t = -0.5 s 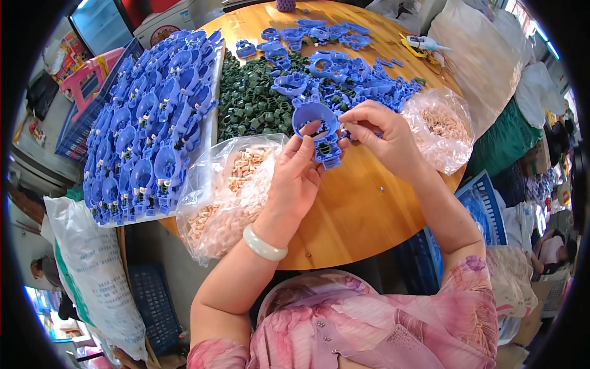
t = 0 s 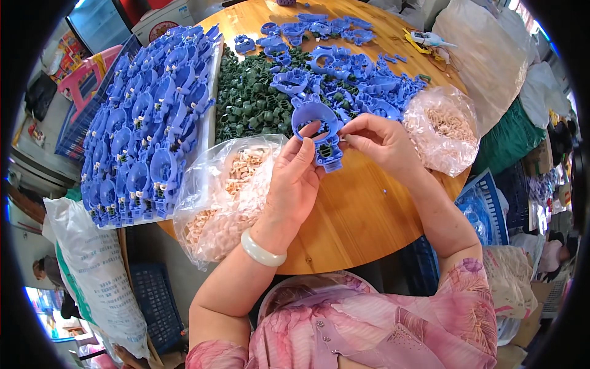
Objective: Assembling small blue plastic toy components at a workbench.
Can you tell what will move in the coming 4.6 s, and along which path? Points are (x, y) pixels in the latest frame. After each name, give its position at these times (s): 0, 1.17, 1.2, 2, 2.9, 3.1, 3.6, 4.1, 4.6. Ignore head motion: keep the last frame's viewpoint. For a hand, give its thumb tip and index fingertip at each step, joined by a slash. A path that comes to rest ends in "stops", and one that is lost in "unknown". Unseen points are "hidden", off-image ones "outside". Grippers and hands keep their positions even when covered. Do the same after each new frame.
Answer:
blue plastic toy shell: (317, 130) (324, 132) (324, 132) (328, 142) (330, 145) (331, 145) (330, 143) (319, 136) (321, 131)
small beige plastic piece: (341, 137) (342, 153) (340, 154) (340, 161) (338, 164) (337, 163) (334, 158) (331, 154) (332, 145)
left hand: (308, 137)/(319, 123) (330, 156)/(319, 117) (331, 158)/(319, 117) (347, 174)/(323, 121) (348, 175)/(325, 123) (349, 176)/(326, 123) (348, 177)/(327, 123) (332, 161)/(318, 125) (322, 147)/(319, 124)
right hand: (350, 137)/(344, 133) (355, 146)/(352, 143) (353, 147)/(350, 144) (350, 161)/(352, 156) (347, 164)/(352, 160) (344, 165)/(349, 162) (349, 166)/(348, 161) (429, 110)/(430, 104) (441, 118)/(440, 117)

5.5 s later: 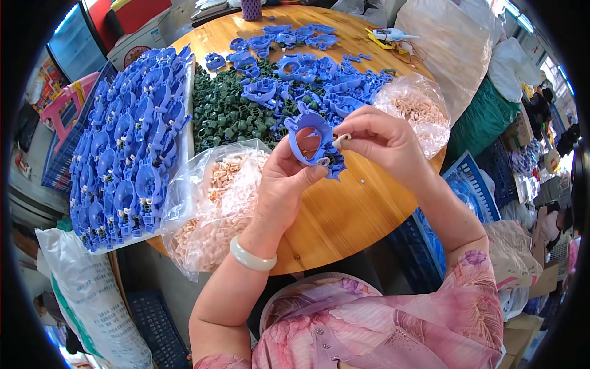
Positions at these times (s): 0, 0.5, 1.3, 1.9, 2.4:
small beige plastic piece: (341, 140) hidden hidden (329, 153) (331, 153)
right hand: (347, 145)/(340, 132) (342, 157)/(333, 148) (339, 155)/(331, 145) (337, 156)/(340, 151) (339, 157)/(341, 153)

